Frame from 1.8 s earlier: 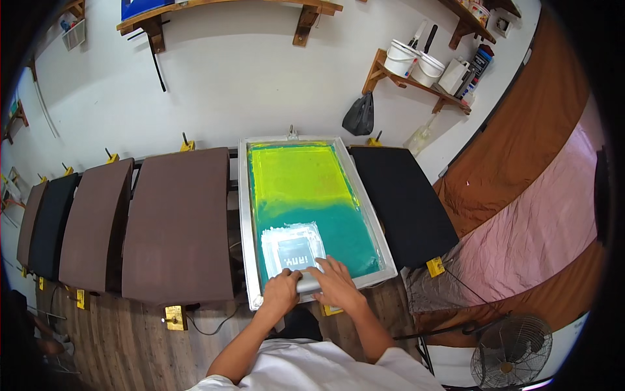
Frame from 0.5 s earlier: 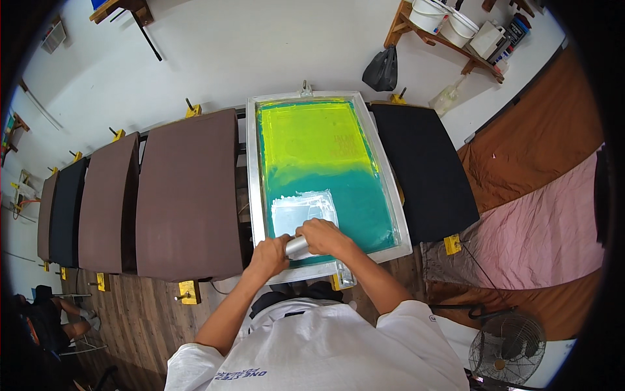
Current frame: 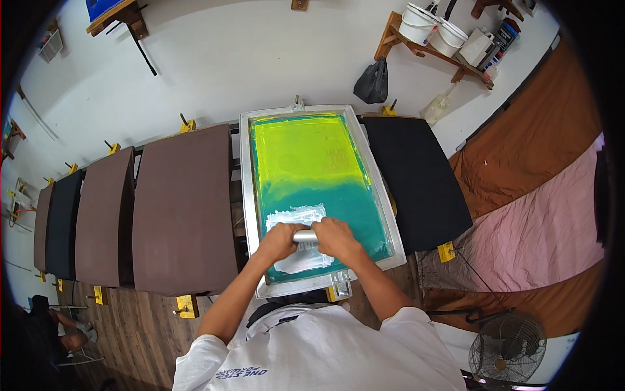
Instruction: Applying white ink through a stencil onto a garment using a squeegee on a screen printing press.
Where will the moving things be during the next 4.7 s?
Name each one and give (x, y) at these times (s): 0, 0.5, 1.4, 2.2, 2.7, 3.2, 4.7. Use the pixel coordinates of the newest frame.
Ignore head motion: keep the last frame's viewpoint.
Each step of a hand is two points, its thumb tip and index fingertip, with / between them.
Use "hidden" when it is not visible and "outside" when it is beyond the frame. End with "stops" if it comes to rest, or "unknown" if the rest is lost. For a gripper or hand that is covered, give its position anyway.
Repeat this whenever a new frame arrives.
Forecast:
metal-handled squeegee with yellow blade: (305, 237) (294, 258) (295, 223) (315, 251) (304, 230) (310, 267) (293, 237)
left hand: (293, 243)/(306, 230) (279, 272)/(292, 252) (284, 231)/(291, 216) (297, 253)/(310, 247) (289, 238)/(301, 227) (296, 281)/(305, 260) (279, 249)/(289, 229)
right hand: (324, 242)/(317, 235) (307, 265)/(298, 252) (311, 221)/(297, 216) (330, 257)/(322, 248) (322, 234)/(310, 226) (328, 276)/(313, 261) (310, 244)/(295, 230)

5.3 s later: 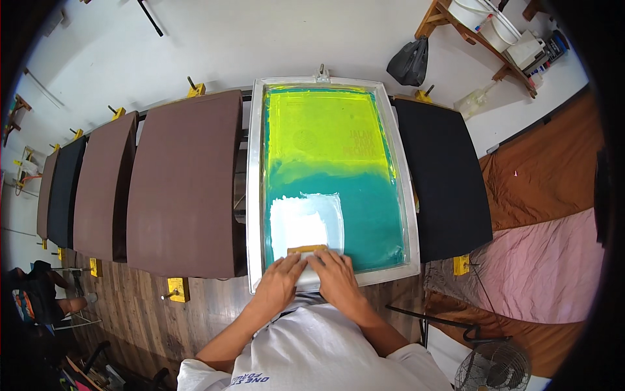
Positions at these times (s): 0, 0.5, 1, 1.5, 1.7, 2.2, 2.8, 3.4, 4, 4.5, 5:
metal-handled squeegee with yellow blade: (308, 263) (303, 226) (308, 268) (307, 263) (308, 271) (305, 254) (317, 238) (301, 235) (307, 269) (306, 250) (308, 234)
left hand: (290, 284)/(304, 258) (286, 235)/(300, 215) (291, 279)/(305, 256) (289, 283)/(303, 258) (290, 282)/(306, 259) (283, 272)/(301, 247) (296, 253)/(317, 231) (279, 252)/(299, 227) (289, 283)/(304, 258) (285, 268)/(302, 246) (289, 245)/(308, 228)
right hand: (323, 272)/(312, 258) (322, 229)/(306, 215) (329, 272)/(312, 256) (324, 273)/(312, 260) (328, 273)/(312, 259) (322, 265)/(309, 247) (327, 245)/(326, 233) (318, 243)/(307, 229) (326, 272)/(312, 260) (322, 260)/(312, 246) (326, 243)/(317, 227)

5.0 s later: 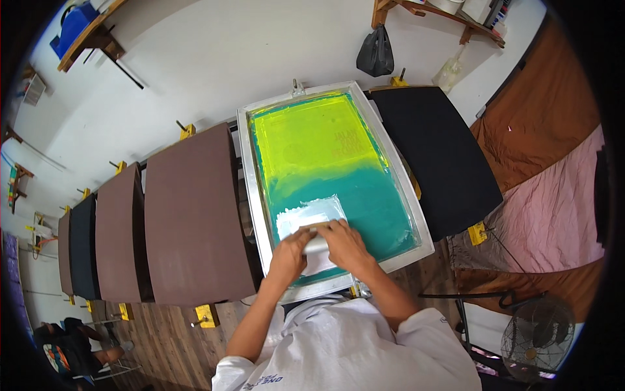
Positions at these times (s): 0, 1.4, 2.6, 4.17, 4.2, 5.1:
metal-handled squeegee with yellow blade: (315, 239) (313, 247) (311, 240) (314, 241) (315, 245) (317, 253)
left hand: (300, 254)/(314, 233) (301, 268)/(309, 242) (293, 261)/(310, 234) (299, 259)/(306, 234) (299, 263)/(306, 238) (301, 271)/(310, 242)
right hand: (335, 244)/(323, 232) (332, 251)/(318, 241) (331, 247)/(317, 233) (333, 251)/(316, 237) (333, 253)/(316, 239) (331, 257)/(317, 245)

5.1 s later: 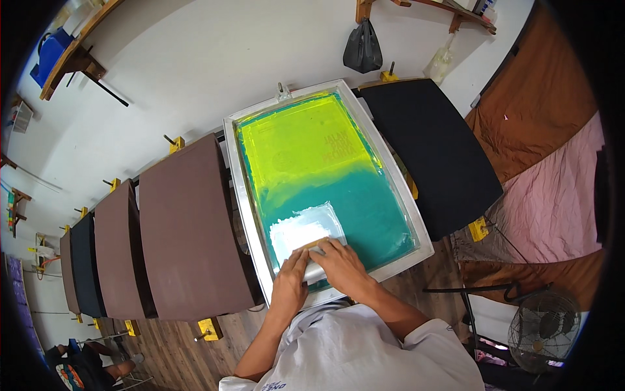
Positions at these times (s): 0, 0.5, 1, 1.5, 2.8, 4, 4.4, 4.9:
metal-handled squeegee with yellow blade: (313, 262) (314, 262) (315, 261) (315, 271) (323, 267) (320, 273) (322, 280) (326, 282)
left hand: (298, 281)/(306, 251) (300, 282)/(306, 250) (301, 286)/(308, 252) (299, 290)/(309, 258) (309, 286)/(313, 257) (306, 296)/(313, 265) (306, 301)/(313, 272) (313, 302)/(318, 274)
right hand: (328, 265)/(313, 253) (331, 263)/(316, 250) (331, 264)/(315, 254) (333, 271)/(316, 261) (344, 272)/(322, 257) (339, 280)/(320, 267) (335, 284)/(324, 273) (349, 290)/(328, 274)

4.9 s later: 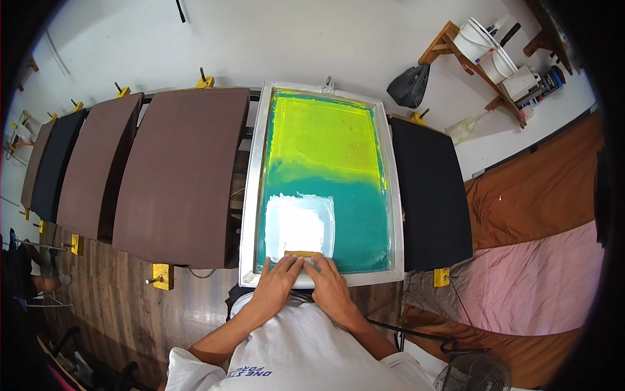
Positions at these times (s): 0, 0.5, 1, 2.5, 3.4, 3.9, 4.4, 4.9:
metal-handled squeegee with yellow blade: (303, 269) (304, 270) (306, 216) (301, 216) (301, 269) (303, 259) (305, 226) (305, 265)
left hand: (284, 285)/(300, 259) (287, 284)/(302, 258) (288, 221)/(301, 204) (281, 223)/(294, 209) (283, 271)/(296, 257) (285, 273)/(299, 255) (283, 233)/(297, 219) (285, 273)/(298, 259)
right hand: (320, 285)/(307, 263) (320, 282)/(309, 261) (322, 223)/(309, 210) (318, 221)/(305, 210) (319, 273)/(310, 260) (319, 273)/(309, 255) (321, 231)/(311, 218) (323, 270)/(309, 257)

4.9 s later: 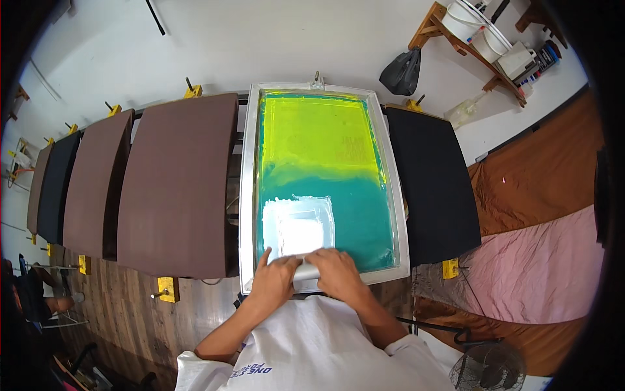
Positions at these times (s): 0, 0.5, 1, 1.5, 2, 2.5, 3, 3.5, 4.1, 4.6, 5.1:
metal-handled squeegee with yellow blade: (306, 269) (302, 264) (303, 229) (310, 270) (304, 254) (306, 242) (304, 238) (302, 254) (303, 274) (299, 249) (298, 242)
left hand: (286, 279)/(298, 263) (283, 278)/(295, 260) (282, 236)/(297, 221) (289, 281)/(300, 262) (286, 270)/(297, 250) (286, 250)/(295, 238) (285, 248)/(296, 231) (284, 262)/(294, 248) (284, 284)/(295, 265) (281, 264)/(293, 244) (277, 254)/(294, 233)
right hand: (324, 273)/(309, 260) (319, 273)/(307, 260) (320, 232)/(309, 221) (326, 275)/(313, 260) (321, 267)/(309, 249) (324, 244)/(313, 235) (319, 244)/(312, 231) (322, 255)/(310, 246) (321, 276)/(310, 264) (317, 255)/(307, 243) (318, 248)/(307, 234)

